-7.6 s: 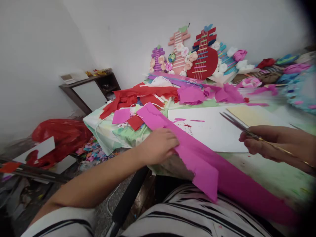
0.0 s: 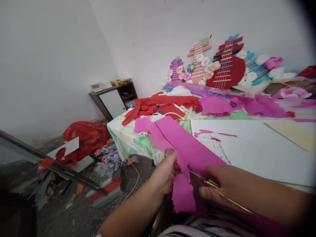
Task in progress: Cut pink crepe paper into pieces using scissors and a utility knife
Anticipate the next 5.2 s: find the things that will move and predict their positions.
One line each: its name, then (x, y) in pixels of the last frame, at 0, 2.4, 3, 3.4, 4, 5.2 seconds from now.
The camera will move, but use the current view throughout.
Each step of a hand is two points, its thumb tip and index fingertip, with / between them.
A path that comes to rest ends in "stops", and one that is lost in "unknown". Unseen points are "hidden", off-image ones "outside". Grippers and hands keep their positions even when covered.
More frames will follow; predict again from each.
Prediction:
gold-handled scissors: (207, 182) (185, 171) (184, 170) (182, 167) (180, 167) hidden
long pink crepe paper sheet: hidden (194, 156) (188, 152) (186, 149) (187, 151) (181, 145)
right hand: (201, 188)/(207, 188) (177, 155)/(183, 183) (174, 163)/(187, 181) (169, 156)/(183, 177) (173, 154)/(179, 177) unknown

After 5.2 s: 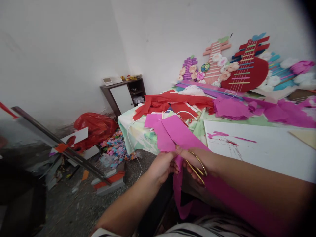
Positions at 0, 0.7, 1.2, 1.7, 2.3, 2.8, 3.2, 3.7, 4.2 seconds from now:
gold-handled scissors: hidden (185, 154) (187, 158) (185, 155) (184, 157) (200, 153) (213, 150) (232, 145) (224, 143)
long pink crepe paper sheet: (197, 145) (195, 145) (196, 144) (193, 145) (195, 146) (207, 168) (216, 178) (233, 177) (228, 178)
left hand: (180, 152)/(182, 160) (180, 151)/(182, 157) (181, 152)/(182, 155) (179, 152)/(180, 157) (170, 143)/(175, 148) (175, 138)/(175, 138) (171, 134)/(172, 132) (190, 128)/(192, 124) (196, 132)/(199, 128)

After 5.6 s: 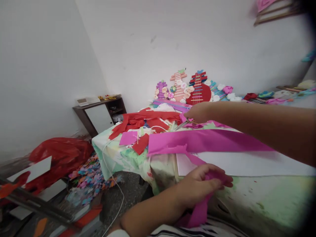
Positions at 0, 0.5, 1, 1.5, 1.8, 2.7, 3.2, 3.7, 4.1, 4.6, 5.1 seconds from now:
gold-handled scissors: (188, 121) (218, 153) (208, 150) (210, 152) (209, 152) (203, 154) (204, 154) (200, 153) (196, 151) stops
long pink crepe paper sheet: (202, 141) (204, 145) (203, 143) (207, 142) (213, 141) (204, 144) (203, 144) (201, 143) (198, 142) stops
left hand: (226, 182)/(224, 175) (192, 171)/(189, 154) (183, 160)/(180, 161) (178, 141)/(175, 143) (182, 152)/(180, 146) (178, 147)/(173, 145) (176, 146)/(173, 145) (172, 142)/(173, 142) (172, 141)/(173, 141) stops
right hand: (191, 120)/(193, 119) (220, 159)/(220, 152) (214, 151)/(211, 148) (214, 153)/(212, 151) (213, 153)/(213, 152) (203, 162)/(207, 158) (204, 161)/(210, 159) (200, 160)/(207, 158) (195, 159)/(203, 156) (194, 158)/(203, 156) (197, 158)/(203, 155)

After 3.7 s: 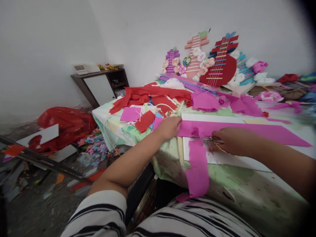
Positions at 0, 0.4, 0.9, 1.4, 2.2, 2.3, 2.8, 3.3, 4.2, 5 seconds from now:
gold-handled scissors: (211, 139) (207, 137) (205, 136) (207, 136) (205, 138) (204, 138) (197, 136) (198, 137) (196, 136) (195, 136)
long pink crepe paper sheet: (215, 129) (212, 127) (211, 127) (211, 126) (208, 126) (208, 126) (209, 125) (207, 125) (207, 124) (205, 124)
left hand: (180, 124)/(181, 124) (180, 122)/(182, 122) (180, 121)/(182, 121) (179, 120)/(182, 120) (179, 121)/(182, 120) (179, 120)/(182, 120) (179, 120)/(183, 119) (179, 119)/(182, 115) stops
right hand: (211, 147)/(219, 145) (205, 145)/(213, 143) (204, 144)/(214, 143) (207, 144)/(214, 142) (206, 144)/(213, 142) (206, 146)/(214, 143) (199, 141)/(206, 142) (199, 141)/(205, 143) (199, 140)/(204, 142) (197, 140)/(202, 142)

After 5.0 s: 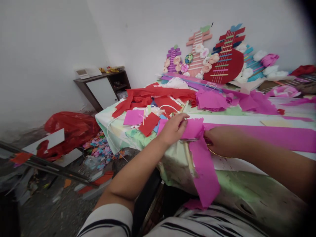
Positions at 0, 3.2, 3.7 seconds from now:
gold-handled scissors: (203, 140) hidden (191, 141)
long pink crepe paper sheet: (215, 127) (228, 134) (228, 133)
left hand: (186, 121)/(190, 118) (194, 128)/(203, 117) (167, 130)/(169, 124)

